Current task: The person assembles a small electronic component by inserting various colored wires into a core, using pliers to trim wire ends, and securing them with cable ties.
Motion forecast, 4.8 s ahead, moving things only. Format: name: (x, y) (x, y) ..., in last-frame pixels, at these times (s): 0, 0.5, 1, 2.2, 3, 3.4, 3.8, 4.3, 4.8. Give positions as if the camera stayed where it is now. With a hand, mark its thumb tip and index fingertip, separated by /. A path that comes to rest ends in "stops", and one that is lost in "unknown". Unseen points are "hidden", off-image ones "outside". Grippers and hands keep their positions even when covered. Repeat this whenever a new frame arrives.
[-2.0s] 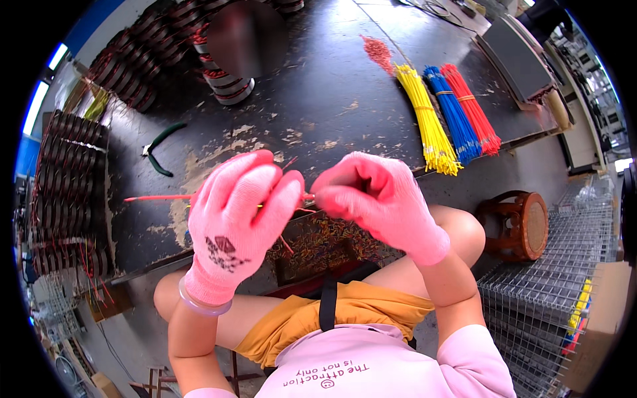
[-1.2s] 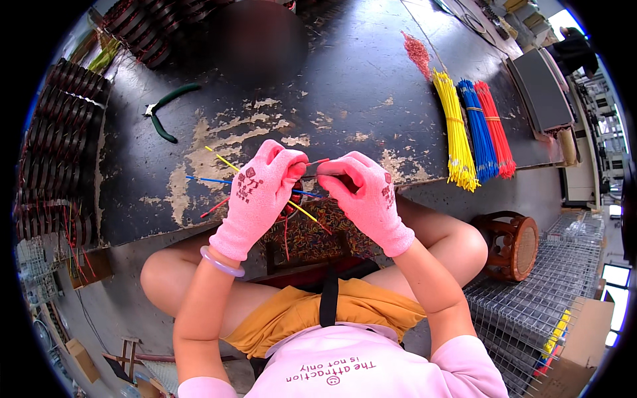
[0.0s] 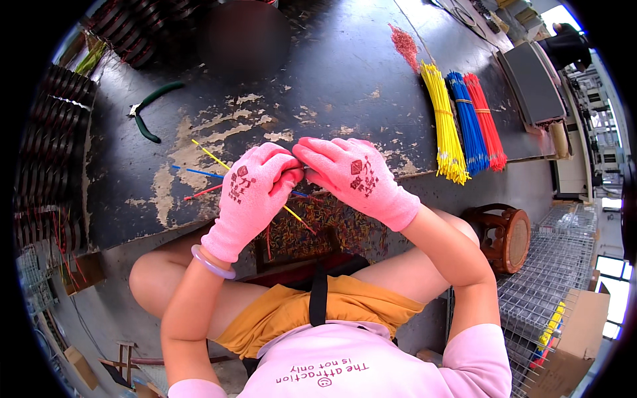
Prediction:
red lead wire: (249, 180) (246, 180) (247, 180) (247, 180) (246, 182) (245, 182) (246, 182) (234, 183) (256, 178)
left hand: (293, 176)/(293, 168) (294, 177)/(293, 169) (294, 178)/(295, 171) (294, 177)/(296, 172) (293, 179)/(293, 173) (294, 179)/(295, 171) (291, 179)/(290, 172) (242, 192)/(248, 146) (268, 216)/(267, 150)
right hand: (305, 182)/(305, 156) (310, 175)/(314, 163) (310, 171)/(310, 170) (314, 175)/(319, 168) (312, 179)/(309, 183) (310, 170)/(308, 174) (313, 181)/(319, 172) (297, 167)/(304, 166) (229, 114)/(245, 97)

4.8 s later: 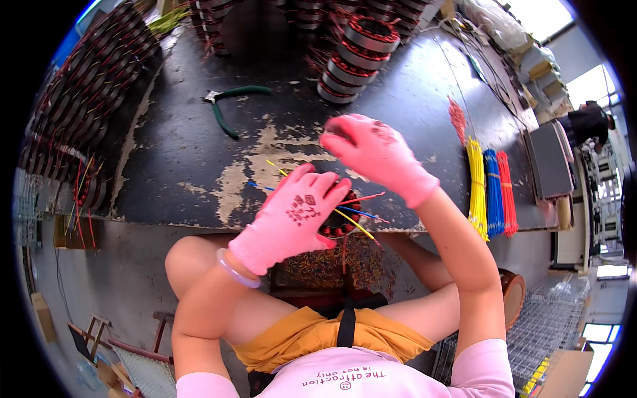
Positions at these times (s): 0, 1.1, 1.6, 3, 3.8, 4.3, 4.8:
stator core with red windings and colored leads: (333, 212) (315, 183) (316, 172) (316, 173) (313, 175) (304, 172) (293, 170)
red lead wire: (328, 205) (314, 174) (314, 164) (306, 167) (299, 182) (298, 192) (292, 193)
green-handled cutting pliers: (225, 103) (410, 173) (390, 205) (388, 198) (386, 198) (391, 191) (367, 196)
left hand: (328, 241)/(347, 184) (312, 212)/(334, 160) (301, 200)/(329, 149) (309, 201)/(321, 144) (322, 201)/(315, 142) (321, 195)/(300, 140) (314, 189)/(279, 144)
right hand: (323, 142)/(333, 130) (409, 202)/(384, 187) (390, 222)/(370, 221) (389, 208)/(376, 219) (388, 209)/(370, 221) (394, 198)/(372, 211) (371, 203)/(349, 216)

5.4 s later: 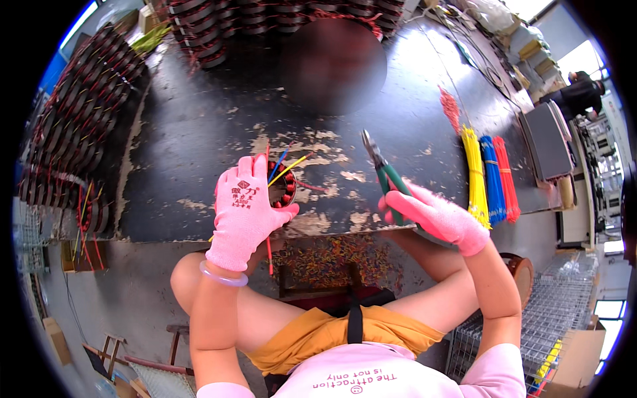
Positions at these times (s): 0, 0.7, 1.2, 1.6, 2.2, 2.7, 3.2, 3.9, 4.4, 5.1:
stator core with red windings and colored leads: (271, 186) (219, 202) (213, 199) (213, 202) (127, 198) (80, 204) (88, 211) (82, 211) stops
red lead wire: (268, 207) (214, 209) (204, 203) (202, 205) (125, 211) (78, 213) (84, 216) hidden hidden hidden
green-handled cutting pliers: (384, 172) (212, 111) stops
stator core with red windings: hidden hidden (350, 34) (350, 34) (350, 34) (350, 34) (350, 34) (354, 32) (341, 179) (355, 189)
left hand: (290, 208)/(260, 160) (228, 228)/(213, 171) (218, 225)/(207, 167) (218, 233)/(208, 171) (158, 214)/(122, 166) (89, 216)/(67, 189) (99, 220)/(70, 191) (123, 176)/(86, 142) (326, 215)/(334, 184) (366, 200)/(371, 181)
right hand: (385, 198)/(377, 194) (274, 188)/(263, 156) (392, 113)/(400, 91) (388, 171)/(386, 135) (394, 154)/(391, 126) (369, 187)/(364, 154) (370, 187)/(364, 153) (356, 53)/(361, 20) (329, 215)/(333, 195) outside

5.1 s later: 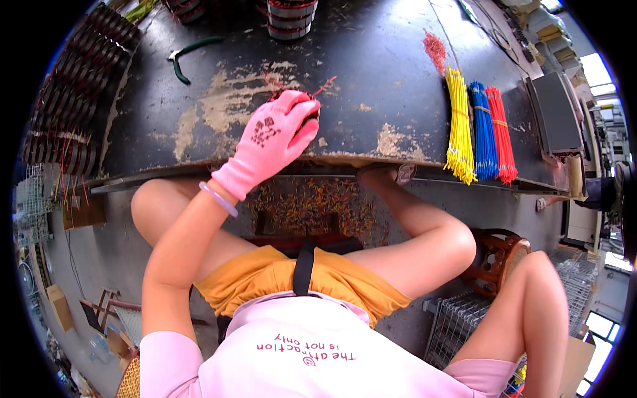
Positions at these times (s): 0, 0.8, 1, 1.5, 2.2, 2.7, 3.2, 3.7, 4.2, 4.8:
stator core with red windings: (294, 111) (290, 114) (293, 112) (291, 115) (293, 120) (276, 120) stops
yellow lead wire: hidden hidden hidden hidden (465, 137) (469, 146) (460, 181) (300, 157) (269, 96) (256, 127)
left hand: (312, 126)/(316, 106) (309, 123)/(310, 105) (310, 124)/(312, 105) (297, 139)/(311, 118) (298, 148)/(312, 126) (281, 150)/(293, 134) (350, 164)/(367, 135) (307, 153)/(325, 131) (270, 106)/(280, 85) (281, 127)/(289, 108)
right hand: outside outside outside (456, 157)/(464, 153) (471, 155)/(476, 164) (486, 186)/(488, 192) (449, 238)/(455, 243) (461, 161)/(476, 156) (380, 127)/(390, 109) (308, 135)/(304, 139)

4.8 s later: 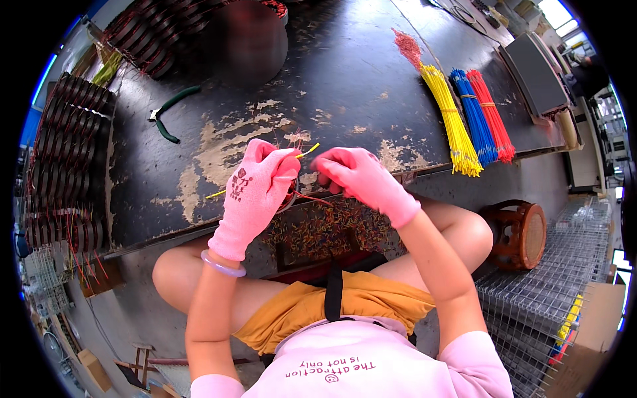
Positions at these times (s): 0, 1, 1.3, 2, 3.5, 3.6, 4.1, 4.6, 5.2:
left hand: (288, 168)/(292, 146) (296, 166)/(297, 155) (294, 171)/(295, 162) (309, 173)/(307, 165) (308, 176)/(309, 168) stops
right hand: (316, 168)/(312, 172) (322, 166)/(323, 160) (323, 162)/(317, 157) (317, 155)/(316, 158) (325, 171)/(322, 181) (325, 170)/(326, 167) (346, 189)/(358, 175) (330, 178)/(327, 179) (324, 181)/(330, 166)

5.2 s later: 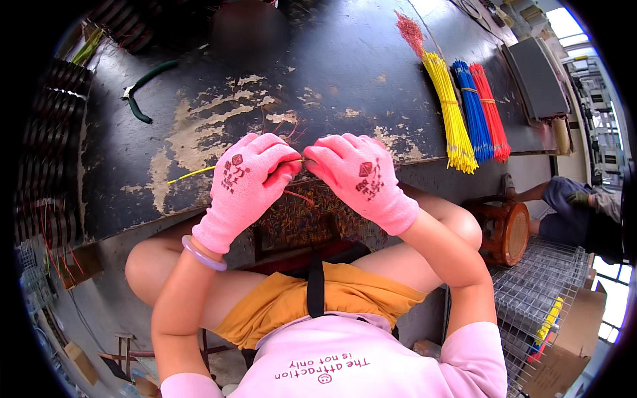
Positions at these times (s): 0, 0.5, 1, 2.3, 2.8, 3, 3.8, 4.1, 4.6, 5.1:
left hand: (288, 166)/(292, 158) (263, 155)/(266, 138) (258, 143)/(258, 118) (268, 142)/(273, 117) (280, 155)/(279, 141) (284, 155)/(283, 144) (291, 158)/(290, 151) (291, 159)/(290, 152) (294, 161)/(292, 155) (294, 163)/(292, 156)
right hand: (309, 168)/(316, 153) (301, 164)/(306, 157) (389, 141)/(389, 139) (280, 143)/(288, 150) (308, 156)/(308, 149) (310, 149)/(306, 141) (307, 163)/(310, 140) (314, 157)/(310, 157) (310, 153)/(317, 140) (311, 155)/(313, 154)

